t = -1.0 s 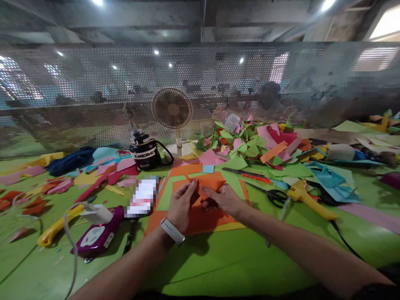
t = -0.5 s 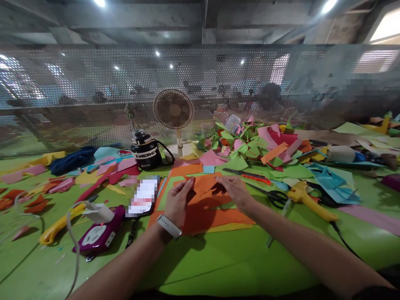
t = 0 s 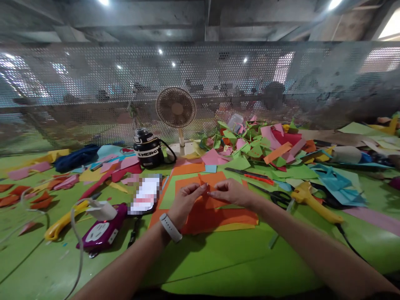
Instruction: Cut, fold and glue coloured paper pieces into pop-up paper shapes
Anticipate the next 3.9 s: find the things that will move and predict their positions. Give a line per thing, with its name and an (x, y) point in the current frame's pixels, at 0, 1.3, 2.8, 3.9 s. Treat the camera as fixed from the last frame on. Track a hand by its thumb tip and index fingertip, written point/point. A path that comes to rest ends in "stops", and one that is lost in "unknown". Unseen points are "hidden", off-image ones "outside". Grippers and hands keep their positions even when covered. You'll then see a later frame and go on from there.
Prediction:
left hand: (211, 186)/(209, 192) (213, 204)/(213, 211) (211, 205)/(206, 208) (211, 203)/(208, 206)
right hand: (206, 196)/(220, 200) (209, 196)/(221, 199) (212, 203)/(217, 203) (217, 174)/(215, 194)

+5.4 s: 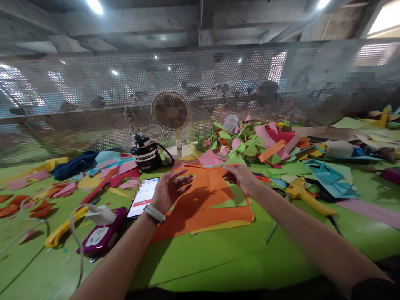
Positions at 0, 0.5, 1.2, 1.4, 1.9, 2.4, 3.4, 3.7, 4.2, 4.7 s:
folded orange paper piece: (205, 180) (205, 194) (199, 190) (197, 190) (197, 187) (196, 185) (207, 183) (204, 182) (185, 169) (187, 168)
black-handled scissors: (272, 191) (272, 191) (272, 196) (266, 197) (227, 192) (227, 174) (223, 169) (223, 169) (213, 192) (208, 194)
left hand: (179, 173)/(185, 173) (198, 193)/(200, 188) (198, 190)/(198, 189) (197, 189)/(196, 187) (195, 187)/(194, 186) (194, 184)/(192, 186) (212, 191)/(212, 197) (207, 188)/(207, 193) (188, 174)/(189, 180) (192, 176)/(193, 181)
right hand: (221, 167)/(224, 171) (210, 188)/(216, 191) (260, 190)/(256, 185) (259, 190)/(254, 186) (233, 189)/(236, 188) (227, 179)/(226, 178) (218, 176)/(225, 164) (216, 175)/(223, 167) (208, 194)/(212, 201) (206, 197)/(210, 204)

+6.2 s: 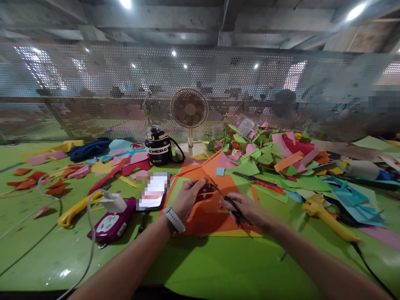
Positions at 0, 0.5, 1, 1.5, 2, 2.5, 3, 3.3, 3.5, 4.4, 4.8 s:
left hand: (210, 179)/(211, 185) (203, 177)/(206, 182) (203, 175)/(198, 181) (203, 175)/(200, 182) (203, 175)/(200, 182) (205, 175)/(201, 183) (208, 177)/(205, 184) (210, 178)/(207, 186) stops

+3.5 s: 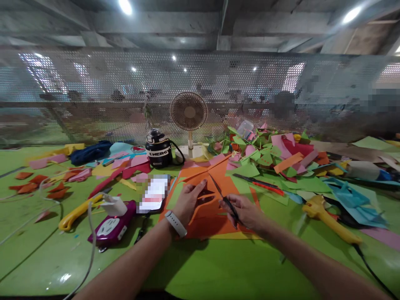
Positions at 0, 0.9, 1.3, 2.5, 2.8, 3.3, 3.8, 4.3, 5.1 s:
folded orange paper piece: (207, 172) (208, 173) (209, 173) (217, 187) (212, 195) (212, 212) (216, 209) (219, 205) (217, 214)
black-handled scissors: (224, 198) (224, 198) (225, 198) (254, 195) stops
left hand: (210, 181)/(207, 189) (211, 182)/(209, 190) (211, 182)/(209, 190) (211, 183)/(206, 187) (211, 199)/(210, 205) (204, 208)/(206, 203) (205, 215)/(210, 211) (203, 221)/(209, 216) (207, 218)/(212, 208)
right hand: (217, 204)/(222, 209) (217, 201)/(220, 207) (216, 203)/(219, 208) (259, 196)/(258, 195) (228, 202)/(225, 202) (232, 213)/(231, 217) (224, 202)/(229, 210) (222, 192)/(225, 200) (224, 211)/(225, 214)

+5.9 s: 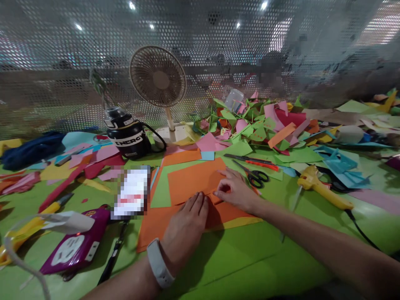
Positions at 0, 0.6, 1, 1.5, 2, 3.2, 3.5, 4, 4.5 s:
left hand: (194, 215)/(206, 199) (207, 214)/(211, 198) (221, 225)/(215, 199) (223, 226)/(214, 200) (224, 226)/(214, 199) (223, 227)/(214, 201) (224, 226)/(213, 199) (216, 223)/(212, 204) (228, 202)/(207, 213)
right hand: (215, 194)/(219, 195) (215, 193)/(219, 195) (215, 192)/(219, 195) (215, 192)/(219, 194) (215, 191)/(219, 193) (217, 202)/(224, 202) (222, 203)/(235, 201) (217, 203)/(233, 200) (215, 202)/(233, 202)

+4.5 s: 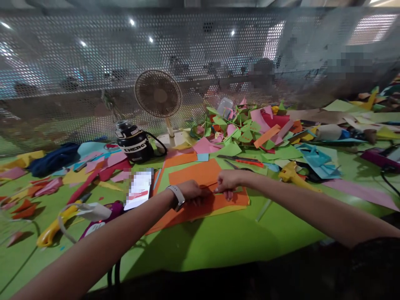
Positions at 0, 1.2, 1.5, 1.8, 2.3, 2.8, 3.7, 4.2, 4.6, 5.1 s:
left hand: (218, 194)/(201, 204) (210, 216)/(201, 185) (211, 223)/(202, 185) (211, 223)/(203, 185) (197, 194)/(198, 199) (196, 191)/(196, 196) (201, 198)/(204, 196) (199, 196)/(202, 195) stops
right hand: (208, 195)/(223, 194) (215, 202)/(224, 203) (209, 209)/(215, 207) (205, 198)/(208, 198) (204, 196)/(209, 195) (210, 191)/(207, 192) stops

